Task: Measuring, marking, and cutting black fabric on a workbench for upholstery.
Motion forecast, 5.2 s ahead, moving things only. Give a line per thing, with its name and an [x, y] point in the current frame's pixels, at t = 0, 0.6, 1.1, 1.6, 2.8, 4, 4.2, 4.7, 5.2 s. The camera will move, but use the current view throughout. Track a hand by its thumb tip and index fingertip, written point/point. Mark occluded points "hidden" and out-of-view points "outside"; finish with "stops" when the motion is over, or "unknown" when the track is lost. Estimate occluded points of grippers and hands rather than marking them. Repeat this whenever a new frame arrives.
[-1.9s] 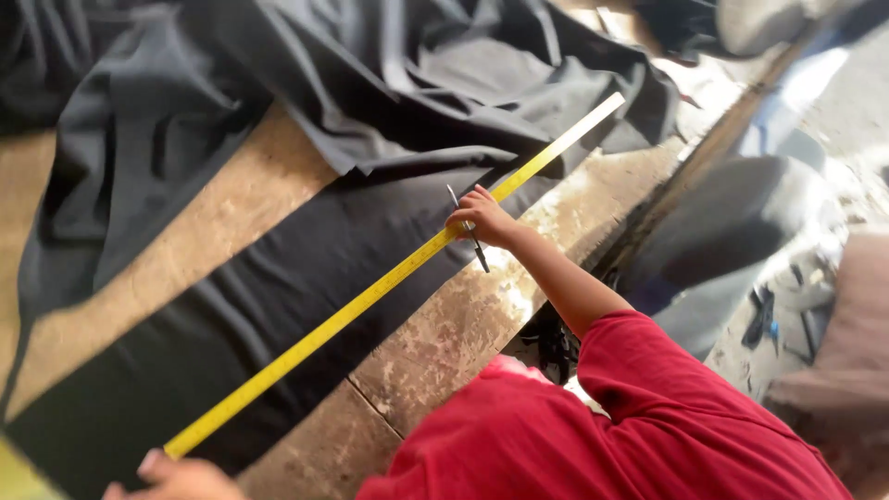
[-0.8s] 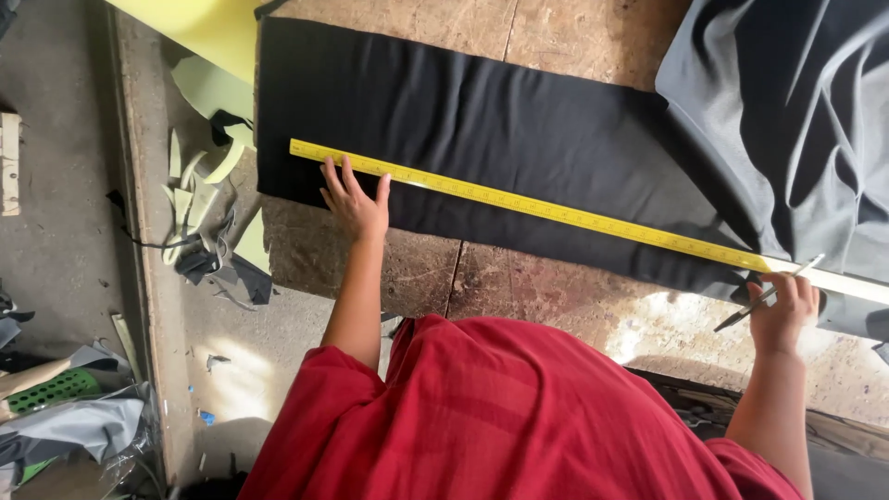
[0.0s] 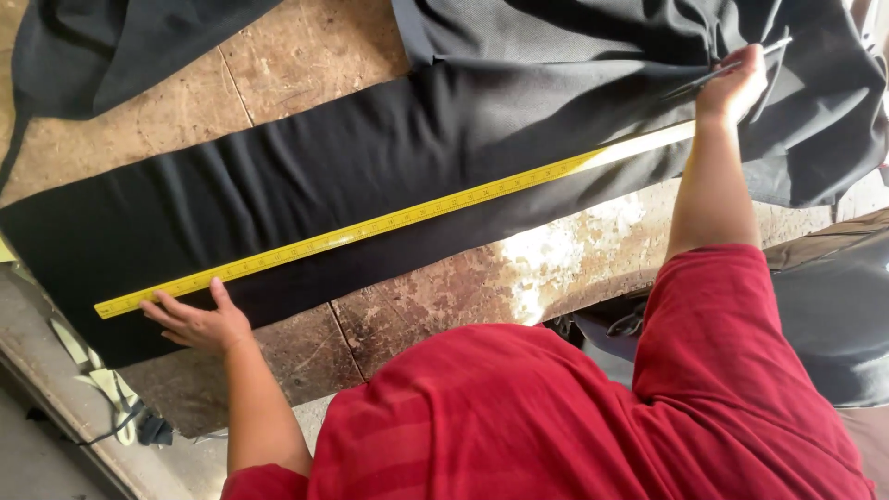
long yellow ruler: [431, 210] [422, 210] [473, 185] [396, 217] [419, 213] [399, 196] [402, 197] [400, 193] [373, 198]
black pen: [729, 67] [639, 168] [596, 159] [593, 179] [601, 183] [609, 155] [565, 143] [178, 256] [575, 140]
large black fabric sheet: [514, 118] [504, 92] stops
right hand: [728, 72]/[723, 64] [611, 174]/[622, 157] [582, 150]/[592, 152] [576, 162]/[595, 158] [591, 163]/[605, 158] [596, 139]/[606, 129] [540, 120]/[529, 108] [169, 271]/[166, 266] [545, 145]/[530, 139]

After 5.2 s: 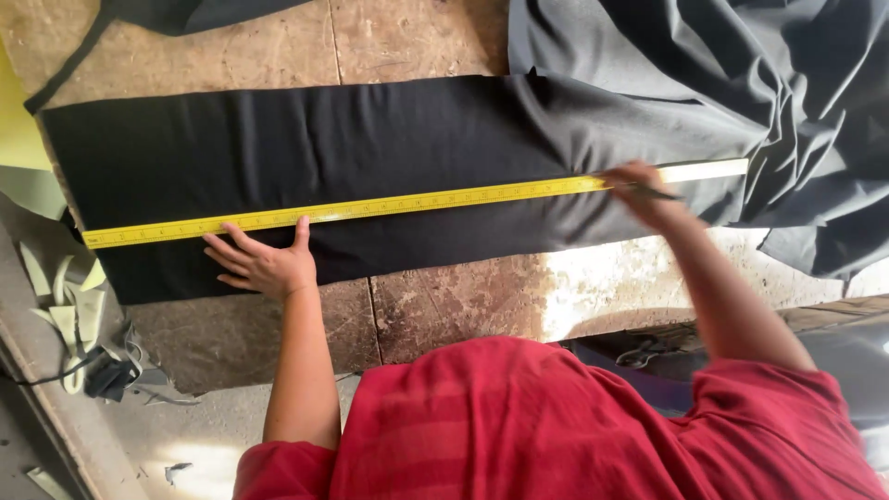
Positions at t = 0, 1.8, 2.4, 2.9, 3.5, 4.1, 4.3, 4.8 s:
long yellow ruler: [424, 201] [452, 254] [459, 263] [438, 247] [516, 277] [583, 223] [572, 228] [596, 224]
black pen: [639, 189] [557, 239] [519, 243] [488, 267] [566, 252] [651, 219] [743, 219] [764, 239]
large black fabric sheet: [597, 118] [597, 118] [519, 141] [488, 148] [447, 158] [523, 143] stops
right hand: [608, 187]/[594, 178] [550, 257]/[554, 247] [490, 269]/[501, 260] [463, 284]/[467, 276] [540, 276]/[540, 273] [646, 231]/[653, 217] [736, 233]/[754, 209] [768, 221]/[777, 210]

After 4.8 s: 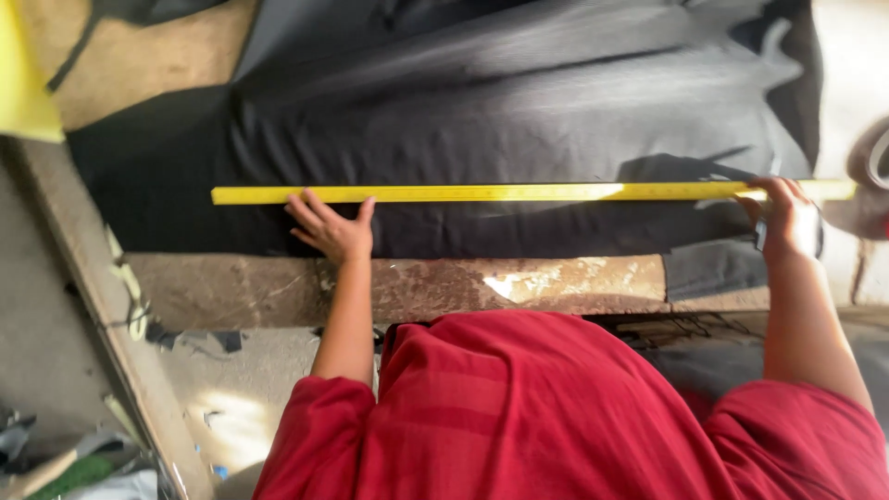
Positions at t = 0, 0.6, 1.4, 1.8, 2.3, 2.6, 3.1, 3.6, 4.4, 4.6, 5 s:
long yellow ruler: [535, 192] [530, 192] [499, 194] [500, 192] [547, 90] [518, 30] outside stops
black pen: [761, 222] [408, 178] [698, 196] [746, 195] [663, 83] [718, 66] stops
large black fabric sheet: [486, 118] [486, 118] [486, 118] [486, 118] [486, 118] [486, 118] [486, 118] [476, 121] [483, 128] [478, 133] [479, 135]
large scissors: [875, 153] [875, 153] [875, 153] [875, 153] [875, 153] [875, 153] outside [888, 196] [647, 289] [656, 287] [643, 257]
left hand: [374, 195]/[302, 191] [384, 194]/[311, 188] [381, 191]/[311, 187] [379, 191]/[312, 187] [435, 176]/[397, 157] [428, 137]/[393, 104] [472, 140]/[457, 118] [639, 236]/[651, 234] [659, 248]/[654, 248] [654, 251]/[649, 250] [655, 252]/[646, 254]
right hand: [739, 195]/[748, 183] [387, 174]/[382, 176] [696, 186]/[674, 176] [729, 177]/[728, 185] [670, 98]/[674, 106] unknown

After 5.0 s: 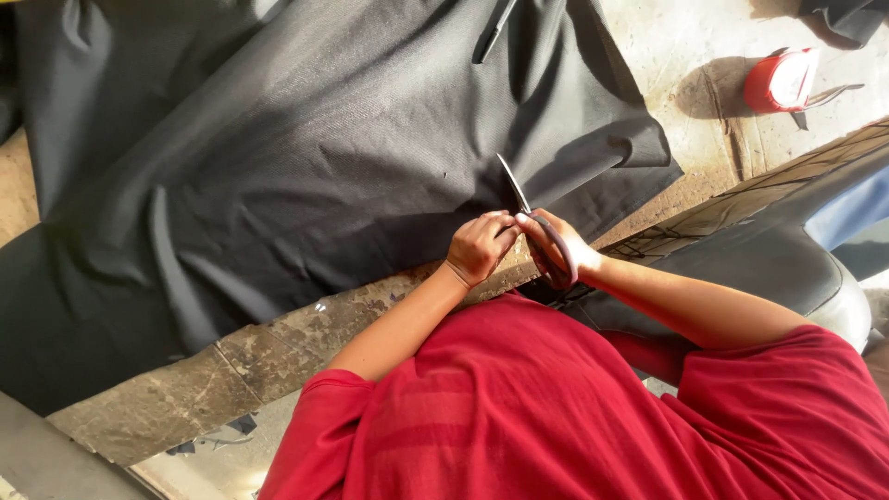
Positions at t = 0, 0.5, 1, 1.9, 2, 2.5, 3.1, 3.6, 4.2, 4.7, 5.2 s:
large black fabric sheet: [333, 167] [335, 166] [324, 165] [324, 184] [324, 186] [322, 182] [330, 178] [339, 166] [333, 150] [300, 158] [259, 179]
large scissors: [533, 222] [532, 209] [529, 165] [493, 184] [485, 190] [440, 212] [395, 241] [355, 258] [305, 280] [268, 299] [215, 332]
left hand: [519, 227]/[515, 230] [499, 216]/[503, 214] [501, 205]/[500, 179] [510, 221]/[511, 196] [514, 224]/[515, 198] [525, 225]/[532, 201] [532, 234]/[539, 205] [554, 236]/[561, 210] [582, 242]/[592, 214] [597, 256]/[610, 227] [583, 296]/[603, 275]
right hand: [516, 218]/[524, 235] [517, 211]/[529, 223] [540, 184]/[551, 169] [516, 204]/[513, 173] [507, 211]/[506, 177] [475, 221]/[474, 194] [429, 249]/[439, 221] [395, 259]/[406, 231] [348, 273]/[362, 246] [317, 284]/[333, 259] [274, 310]/[293, 286]

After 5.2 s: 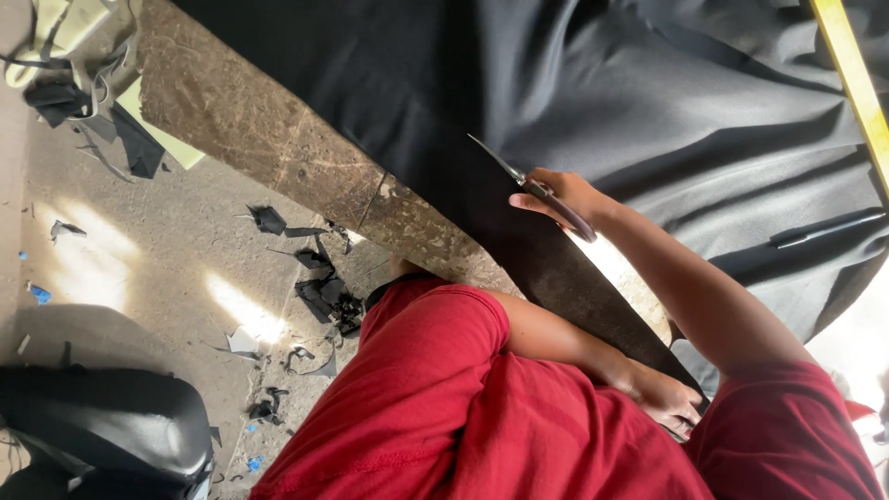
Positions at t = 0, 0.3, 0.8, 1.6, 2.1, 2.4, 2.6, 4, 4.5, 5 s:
large black fabric sheet: [625, 111] [623, 109] [620, 94] [602, 71] [599, 64] [588, 75] [589, 75] [557, 78] [592, 98] [600, 95]
large scissors: [535, 189] [528, 186] [516, 174] [454, 112] [449, 109] [439, 126] [421, 104] [375, 94] [389, 129] [366, 113]
left hand: [691, 434]/[699, 430] [606, 297]/[619, 288] [551, 267]/[570, 220] [548, 264]/[580, 215] [525, 230]/[544, 174] [533, 243]/[553, 190] [532, 246]/[554, 194] [473, 205]/[481, 151] [511, 246]/[526, 193] [494, 209]/[509, 175]
right hand: [511, 201]/[530, 198] [510, 194]/[526, 204] [501, 186]/[512, 182] [436, 126]/[455, 131] [428, 126]/[448, 124] [418, 143]/[436, 140] [400, 124]/[421, 121] [355, 108]/[380, 114] [371, 143]/[392, 145] [350, 124]/[371, 134]

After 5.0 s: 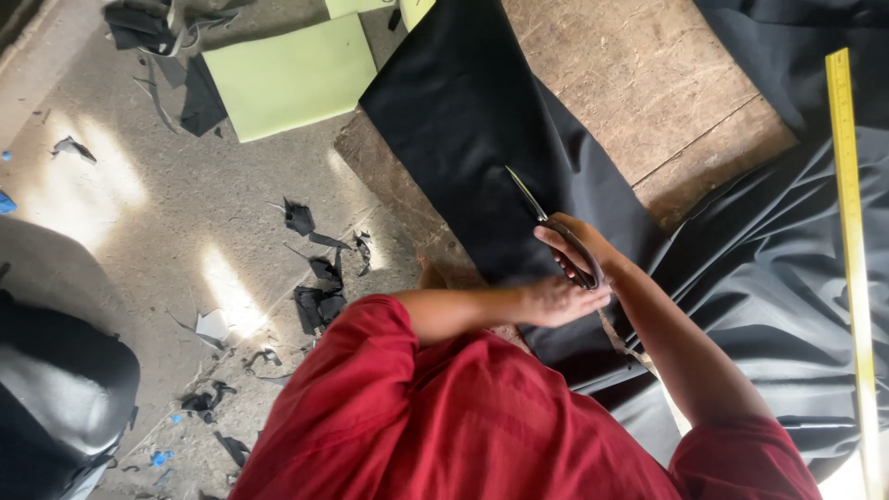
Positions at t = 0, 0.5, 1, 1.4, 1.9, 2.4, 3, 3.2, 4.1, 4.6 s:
large black fabric sheet: [736, 285] [741, 288] [749, 296] [754, 297] [746, 287] [746, 275] [748, 252] [760, 253] [743, 327] [772, 289]
large scissors: [550, 225] [534, 205] [527, 206] [520, 196] [511, 184] [487, 158] [450, 95] [436, 69] [725, 386] outside
left hand: [581, 317]/[613, 299] [571, 322]/[601, 286] [582, 357]/[615, 326] [588, 367]/[624, 339] [568, 305]/[596, 261] [572, 312]/[597, 268] [572, 313]/[600, 268] [573, 313]/[601, 268] [602, 344]/[644, 312] [786, 38]/[808, 25]
right hand: [537, 230]/[541, 239] [519, 212]/[526, 220] [511, 217]/[521, 223] [500, 204]/[514, 213] [492, 194]/[506, 200] [471, 167]/[483, 179] [427, 103]/[447, 122] [412, 72]/[431, 90] [713, 382]/[725, 383] outside

